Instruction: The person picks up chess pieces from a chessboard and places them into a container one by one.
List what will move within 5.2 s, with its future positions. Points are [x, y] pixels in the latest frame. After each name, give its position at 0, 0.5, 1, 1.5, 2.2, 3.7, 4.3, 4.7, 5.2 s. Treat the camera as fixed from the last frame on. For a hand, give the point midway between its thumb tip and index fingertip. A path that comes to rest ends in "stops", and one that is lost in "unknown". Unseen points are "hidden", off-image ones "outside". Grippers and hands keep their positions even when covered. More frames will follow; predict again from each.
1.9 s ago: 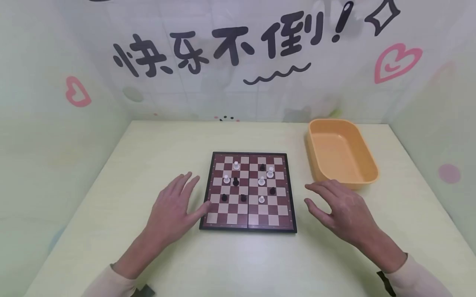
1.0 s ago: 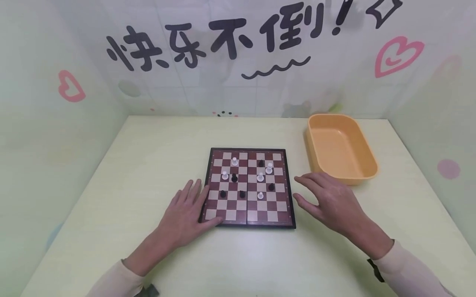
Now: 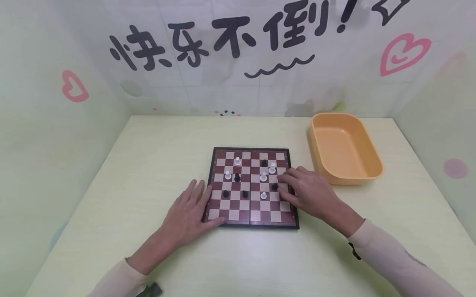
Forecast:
black chess pawn: [275, 187] [275, 187] [275, 187] [275, 187] [275, 186] [290, 180] [301, 179] [310, 175] [318, 171]
right hand: [272, 185] [269, 186] [268, 185] [268, 185] [270, 184] [285, 180] [297, 178] [305, 174] [313, 170]

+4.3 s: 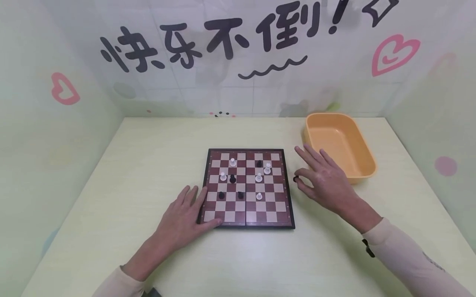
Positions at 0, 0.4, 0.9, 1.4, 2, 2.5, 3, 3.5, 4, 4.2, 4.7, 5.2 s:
black chess pawn: [296, 179] [304, 175] [312, 171] [321, 166] [327, 163] [335, 158] [341, 156] [346, 156] [331, 172] stops
right hand: [291, 178] [299, 174] [308, 170] [316, 165] [324, 163] [331, 157] [336, 155] [340, 155] [340, 154] [339, 153] [337, 154] [332, 154]

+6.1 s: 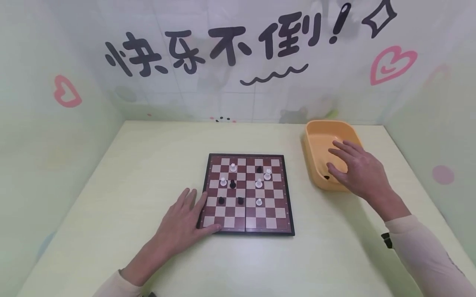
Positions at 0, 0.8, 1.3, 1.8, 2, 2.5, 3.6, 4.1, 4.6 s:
right hand: [322, 159] [315, 161] [308, 161] [302, 163] [299, 163] [291, 164] [270, 173] [266, 172] [263, 171]

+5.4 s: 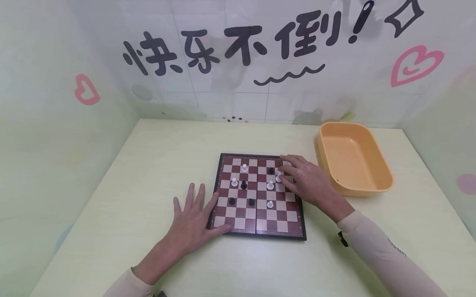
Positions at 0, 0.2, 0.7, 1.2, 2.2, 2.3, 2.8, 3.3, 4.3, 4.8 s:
white chess piece: [279, 177] [279, 178] [280, 177] [282, 176] [288, 175] [289, 175] [291, 176] [295, 178] [299, 176] [303, 174]
right hand: [273, 173] [273, 173] [274, 173] [276, 171] [284, 169] [284, 170] [287, 171] [290, 173] [294, 171] [298, 170]

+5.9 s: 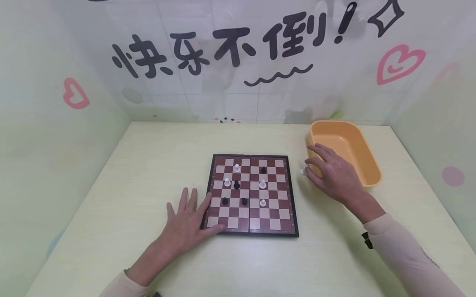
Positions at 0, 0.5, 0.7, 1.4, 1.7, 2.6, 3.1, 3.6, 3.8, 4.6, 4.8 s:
white chess piece: [303, 172] [307, 169] [309, 168] [323, 163] [326, 162] [332, 161] [339, 161] [344, 162] [344, 161] [324, 163] [324, 163]
right hand: [301, 166] [303, 165] [307, 165] [320, 160] [324, 159] [329, 158] [336, 157] [341, 157] [342, 157] [337, 157] [335, 157]

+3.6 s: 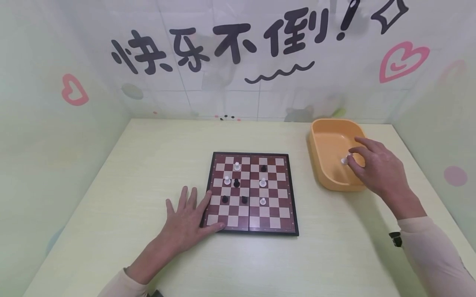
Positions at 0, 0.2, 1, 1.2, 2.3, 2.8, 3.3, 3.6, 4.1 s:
white chess piece: [345, 161] [346, 160] [324, 162] stops
right hand: [342, 156] [343, 156] [338, 156] [336, 156] [310, 163] [299, 165] [290, 166] [280, 168] [268, 172]

